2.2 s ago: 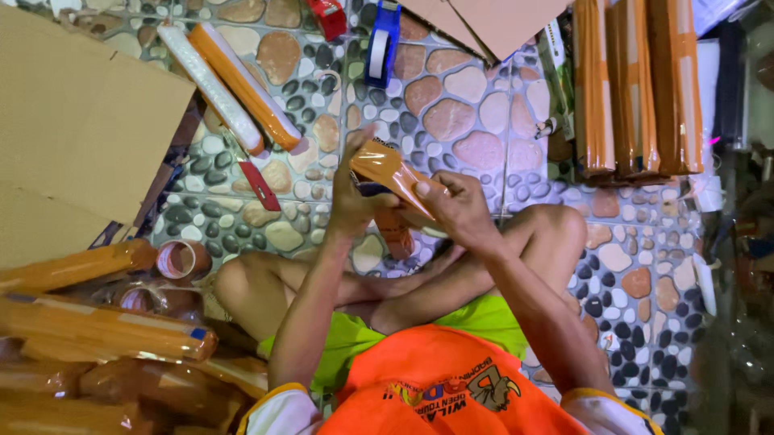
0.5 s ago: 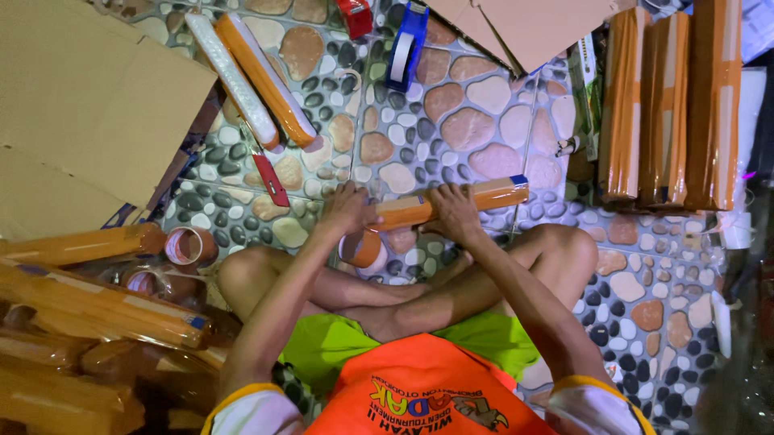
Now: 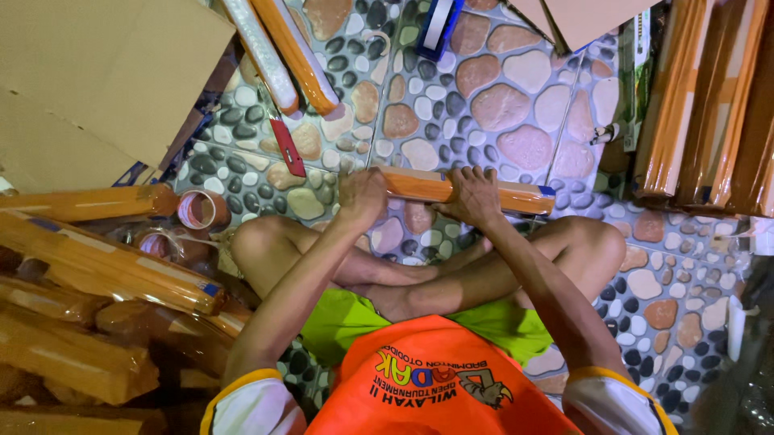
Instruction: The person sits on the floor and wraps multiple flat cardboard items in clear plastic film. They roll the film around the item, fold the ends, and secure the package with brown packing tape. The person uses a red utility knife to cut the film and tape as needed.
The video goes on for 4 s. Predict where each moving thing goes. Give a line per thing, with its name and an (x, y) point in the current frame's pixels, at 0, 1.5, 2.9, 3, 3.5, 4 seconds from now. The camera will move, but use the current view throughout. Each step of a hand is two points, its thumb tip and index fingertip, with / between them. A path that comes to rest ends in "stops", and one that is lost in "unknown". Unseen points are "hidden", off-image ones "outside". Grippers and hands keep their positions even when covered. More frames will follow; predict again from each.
taped cardboard package with blue end: (453, 191) (456, 193) (494, 157) (606, 102) (629, 96) (620, 106)
thin orange tape roll: (360, 193) (331, 175) (261, 178) stops
red utility knife: (285, 144) (349, 145) (293, 167) stops
left hand: (391, 195)/(381, 194) (349, 171)/(344, 168) (343, 131)/(342, 115) (382, 174)/(364, 148) (385, 199)/(382, 171) (329, 183)/(312, 148)
right hand: (432, 215)/(451, 182) (350, 172)/(349, 143) (524, 206)/(545, 163) (601, 172)/(644, 135) (632, 122)/(660, 98) (606, 2)/outside

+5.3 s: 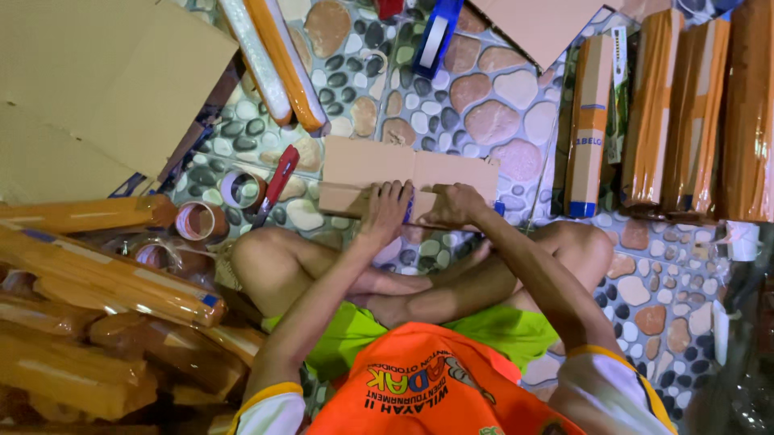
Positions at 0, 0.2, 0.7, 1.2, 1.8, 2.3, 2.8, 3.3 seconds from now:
white and orange film-wrapped bar: (258, 58) (258, 58) (258, 58) (258, 58) (254, 55) (409, 190) hidden hidden
left hand: (400, 233)/(413, 189) (409, 232)/(409, 196) (371, 202)/(373, 196) (389, 230)/(373, 221) (340, 112)/(303, 101) (362, 227)/(366, 188) (401, 197)/(394, 204) (411, 211)/(397, 187)
right hand: (423, 228)/(431, 200) (434, 232)/(436, 188) (453, 218)/(453, 198) (444, 224)/(445, 209) (433, 236)/(439, 212) (442, 224)/(448, 215) (437, 206)/(441, 194) (428, 205)/(426, 184)

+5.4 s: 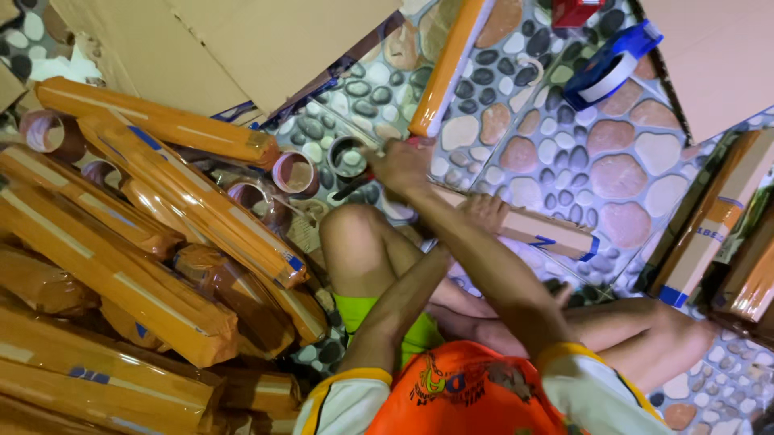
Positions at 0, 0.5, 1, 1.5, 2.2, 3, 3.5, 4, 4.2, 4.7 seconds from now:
thin orange tape roll: (351, 158) (525, 214) (515, 239) (516, 240) (514, 241) (513, 239) (524, 243) (524, 243) (520, 235) (552, 265)
cardboard wrapper with blue print: (508, 222) (483, 195) (506, 206) (509, 208) (507, 204) (506, 205) (511, 205) (508, 210) (500, 209) (548, 216)
left hand: (512, 212)/(508, 210) (498, 209)/(485, 187) (494, 230)/(505, 200) (508, 215)/(509, 204) (520, 229)/(508, 203) (508, 209)/(507, 200) (511, 226)/(509, 199) (502, 234)/(501, 204) (504, 223)/(499, 201) (537, 259)/(537, 191)
right hand: (374, 160)/(386, 160) (515, 236)/(553, 227) (501, 261)/(530, 251) (521, 251)/(532, 224) (520, 246)/(520, 231) (526, 301)/(525, 296) (504, 197)/(510, 189) (511, 208)/(516, 201) (520, 232)/(526, 238) (543, 270)/(548, 271)

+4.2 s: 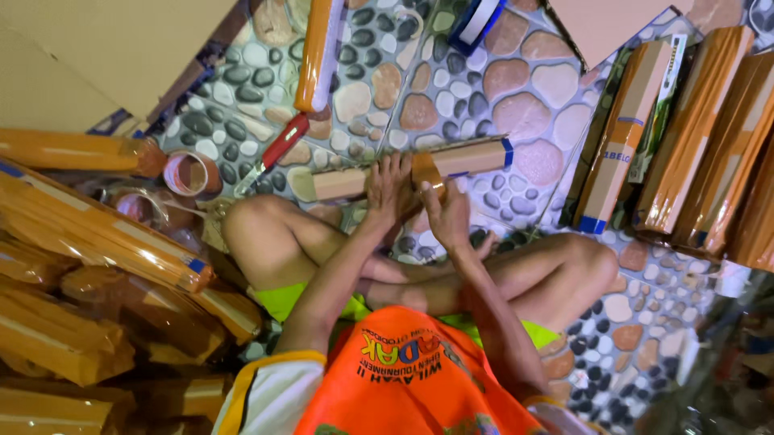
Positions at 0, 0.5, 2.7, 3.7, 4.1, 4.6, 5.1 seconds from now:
thin orange tape roll: (432, 191) (469, 214) (492, 206) (570, 208) (464, 168) (460, 191) (428, 184)
cardboard wrapper with blue print: (411, 169) (446, 164) (392, 127) (381, 140) (399, 126) (330, 131) (318, 133)
left hand: (417, 182)/(409, 161) (443, 211)/(434, 143) (311, 83)/(314, 54) (465, 214)/(483, 147) (416, 178)/(385, 42) (215, 66)/(193, 46) (379, 176)/(381, 152)
right hand: (425, 188)/(437, 192) (454, 221)/(465, 221) (481, 220)/(484, 217) (536, 215)/(550, 226) (442, 146)/(453, 176) (434, 192)/(457, 202) (417, 184)/(422, 193)

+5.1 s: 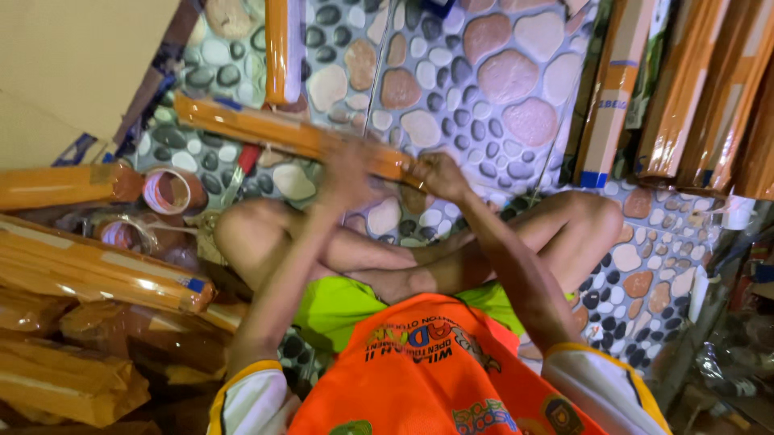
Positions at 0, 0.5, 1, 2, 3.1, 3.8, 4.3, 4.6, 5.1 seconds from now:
thin orange tape roll: (418, 173) (479, 145) (468, 171) hidden (207, 73) stops
red utility knife: (244, 167) (244, 167) (244, 167) (240, 170) (394, 216) stops
cardboard wrapper with blue print: (296, 137) (480, 151) (484, 165) (414, 155) (719, 185) stops
full orange tape roll: hidden hidden hidden hidden hidden hidden (199, 234) (357, 227) (373, 231)
tape roll in clear plastic wrap: (125, 237) (125, 237) (125, 237) (125, 237) (125, 237) (122, 233) (159, 251) (371, 272) (370, 265)
long orange taped package: (68, 185) (68, 185) (68, 185) (68, 185) (68, 185) (68, 185) (62, 186) (158, 173) (158, 173)
long orange package with blue marks: (100, 262) (100, 262) (100, 262) (100, 262) (100, 262) (100, 262) (37, 283) (131, 260) (131, 260)
left hand: (367, 172)/(365, 147) (438, 230)/(455, 222) (384, 196)/(377, 162) (377, 181)/(384, 156) (364, 170)/(324, 136) (176, 197)/(104, 208) (191, 249)/(166, 213) (361, 272)/(375, 253) (377, 239)/(381, 227)
right hand: (407, 174)/(414, 182) (481, 160)/(501, 114) (460, 133)/(500, 164) (253, 169)/(227, 158) (421, 214)/(424, 196) (602, 142)/(623, 143) (491, 167)/(496, 145) (378, 258)/(371, 242) (394, 251)/(395, 253)

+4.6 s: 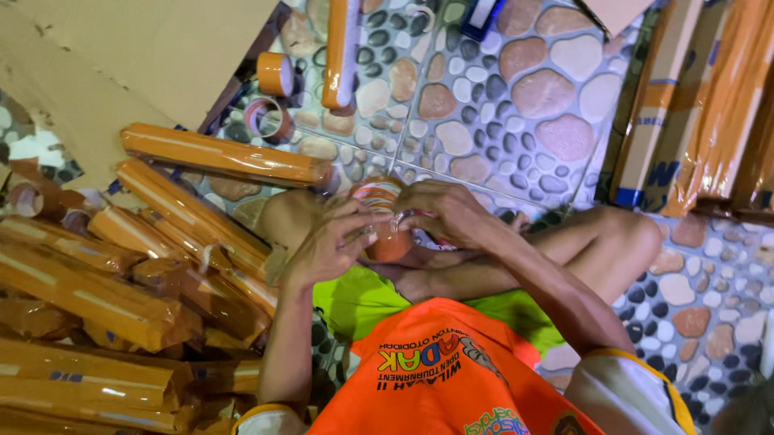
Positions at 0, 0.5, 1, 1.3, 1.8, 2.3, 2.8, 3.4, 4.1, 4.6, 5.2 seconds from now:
orange film-wrapped bar: (341, 53) (341, 53) (341, 53) (341, 53) (341, 53) (341, 53) outside outside (356, 22) stops
full orange tape roll: (381, 203) (400, 221) (382, 214) (396, 220) (421, 254) (563, 137) (584, 123) (602, 122) stops
tape roll in clear plastic wrap: (387, 239) (393, 248) (379, 244) (372, 229) (222, 211) (218, 203) (230, 201) stops
cardboard sheet with blue lettering: hidden hidden hidden hidden hidden outside outside outside (448, 141) (445, 133) (454, 116)
left hand: (378, 240)/(393, 223) (400, 222)/(405, 212) (382, 211)/(366, 207) (385, 224)/(344, 206) (200, 177)/(177, 185) (259, 201)/(218, 197) (362, 73)/(326, 52) (361, 75)/(331, 58) (417, 182)/(417, 182) (433, 189)/(450, 144) (402, 128)/(417, 111)
right hand: (395, 230)/(391, 215) (417, 241)/(418, 244) (423, 238)/(440, 210) (395, 240)/(407, 234) (422, 277)/(431, 258) (533, 160)/(547, 149) (556, 124)/(574, 97) outside (481, 197)/(474, 191) (469, 179)/(490, 161) (494, 145)/(514, 121)

